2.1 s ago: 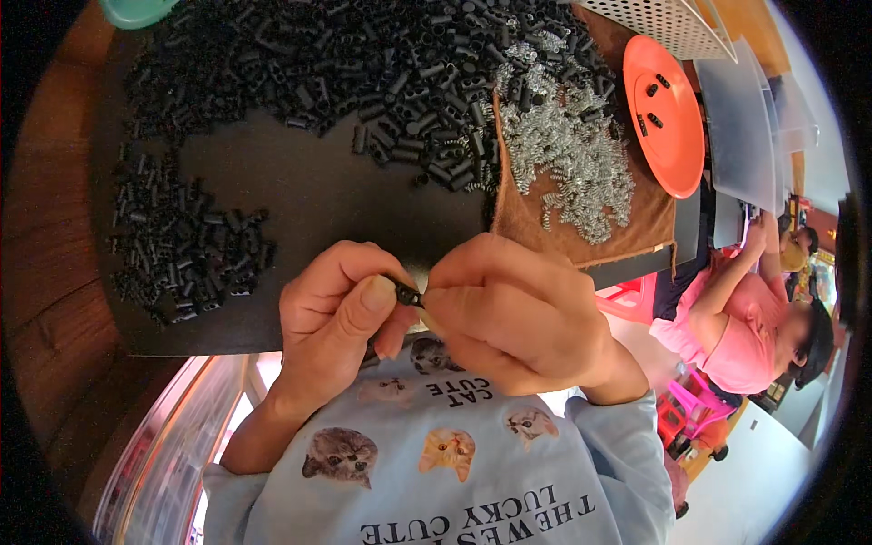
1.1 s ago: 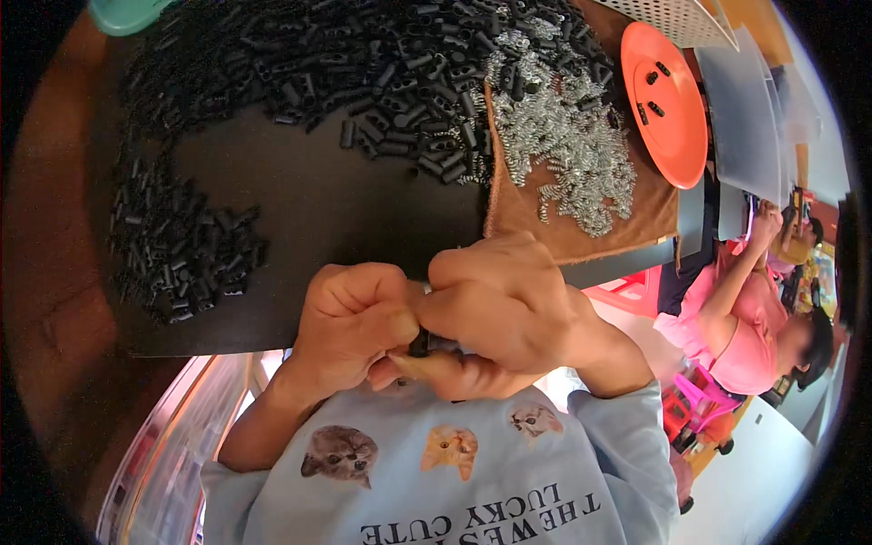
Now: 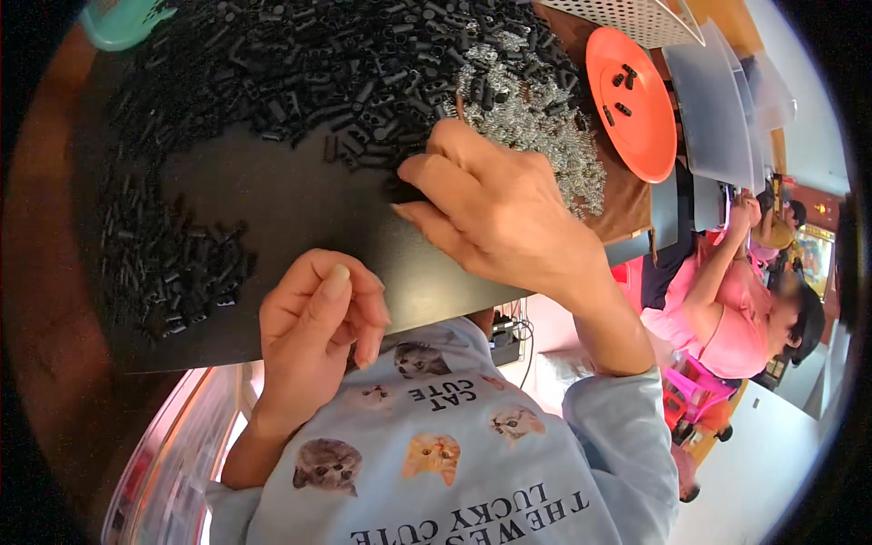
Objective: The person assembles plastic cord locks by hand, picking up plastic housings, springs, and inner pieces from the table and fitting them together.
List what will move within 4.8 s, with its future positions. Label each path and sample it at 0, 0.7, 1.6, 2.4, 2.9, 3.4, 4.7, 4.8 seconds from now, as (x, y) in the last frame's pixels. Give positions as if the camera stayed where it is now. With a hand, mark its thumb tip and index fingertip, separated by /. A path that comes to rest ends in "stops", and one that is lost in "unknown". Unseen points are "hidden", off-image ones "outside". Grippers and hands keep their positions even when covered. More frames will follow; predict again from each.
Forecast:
black cord lock housing: hidden (360, 293) (360, 287) (367, 285) (370, 287) (360, 287) (362, 276) (365, 275)
right hand: (423, 203)/(418, 175) (426, 290)/(417, 259) (524, 174)/(526, 160) (392, 291)/(385, 282) (383, 302)/(376, 276) (336, 165)/(337, 150) (411, 273)/(402, 257) (413, 274)/(405, 257)

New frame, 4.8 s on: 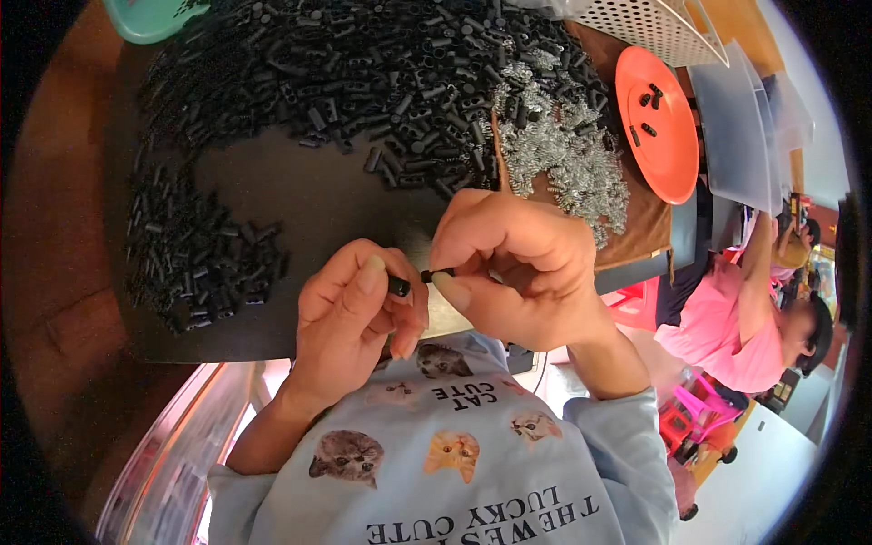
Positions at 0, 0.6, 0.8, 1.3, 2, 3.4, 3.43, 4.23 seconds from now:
black cord lock housing: (398, 286) (425, 281) (425, 283) (428, 290) (433, 320) (566, 206) (601, 182) (678, 143)
black cord lock plunger: (435, 274) (443, 283) (442, 288) (440, 297) (437, 340) hidden hidden hidden
left hand: (360, 262)/(401, 282) (394, 278)/(423, 275) (396, 279)/(419, 276) (398, 286)/(421, 278) (404, 303)/(419, 308) (385, 282)/(410, 328) (378, 282)/(409, 330) (358, 278)/(391, 296)
right hand: (446, 287)/(442, 272) (452, 302)/(463, 289) (451, 313)/(459, 295) (453, 315)/(463, 305) (439, 343)/(415, 267) (532, 242)/(562, 231) (571, 203)/(598, 198) (482, 214)/(478, 193)

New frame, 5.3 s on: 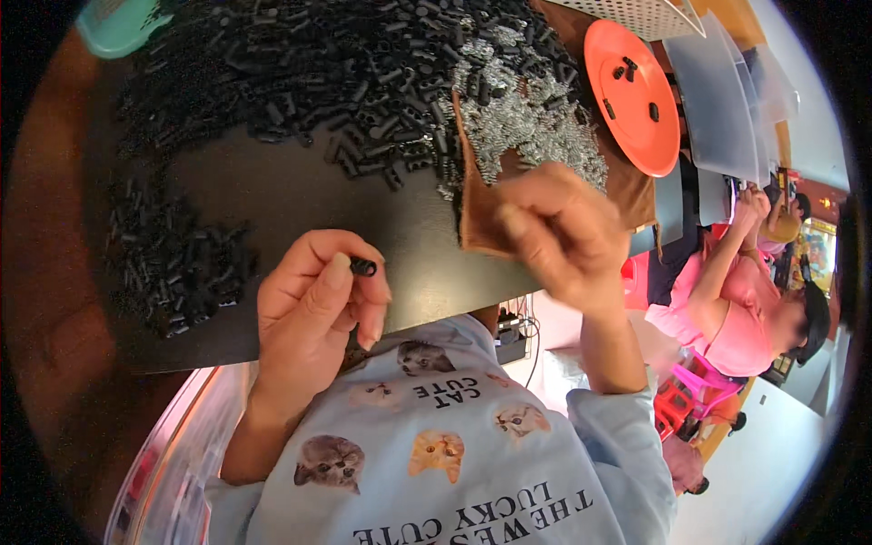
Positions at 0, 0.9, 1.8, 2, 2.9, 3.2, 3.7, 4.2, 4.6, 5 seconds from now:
black cord lock housing: (361, 267) (363, 276) (354, 271) (353, 268) (343, 276) (325, 279) (324, 280) (329, 282) (332, 275) (361, 276)
small metal spring: hidden hidden (505, 165) (455, 234) hidden hidden hidden hidden hidden hidden
black cord lock plunger: hidden hidden hidden hidden hidden hidden hidden (293, 173) (372, 272) (376, 280)
left hand: (334, 258)/(371, 256) (328, 256)/(374, 262) (317, 249)/(364, 256) (316, 247)/(363, 257) (308, 262)/(353, 267) (287, 273)/(324, 269) (288, 273)/(328, 277) (291, 273)/(329, 269) (295, 259)/(339, 265) (321, 263)/(363, 263)
right hand: (512, 214)/(508, 194) (546, 207)/(541, 190) (536, 194)/(537, 182) (476, 247)/(454, 224) (353, 288)/(338, 262) (315, 187)/(314, 171) (293, 165)/(292, 148) (311, 179)/(300, 170) (395, 280)/(392, 265) (406, 288)/(396, 288)

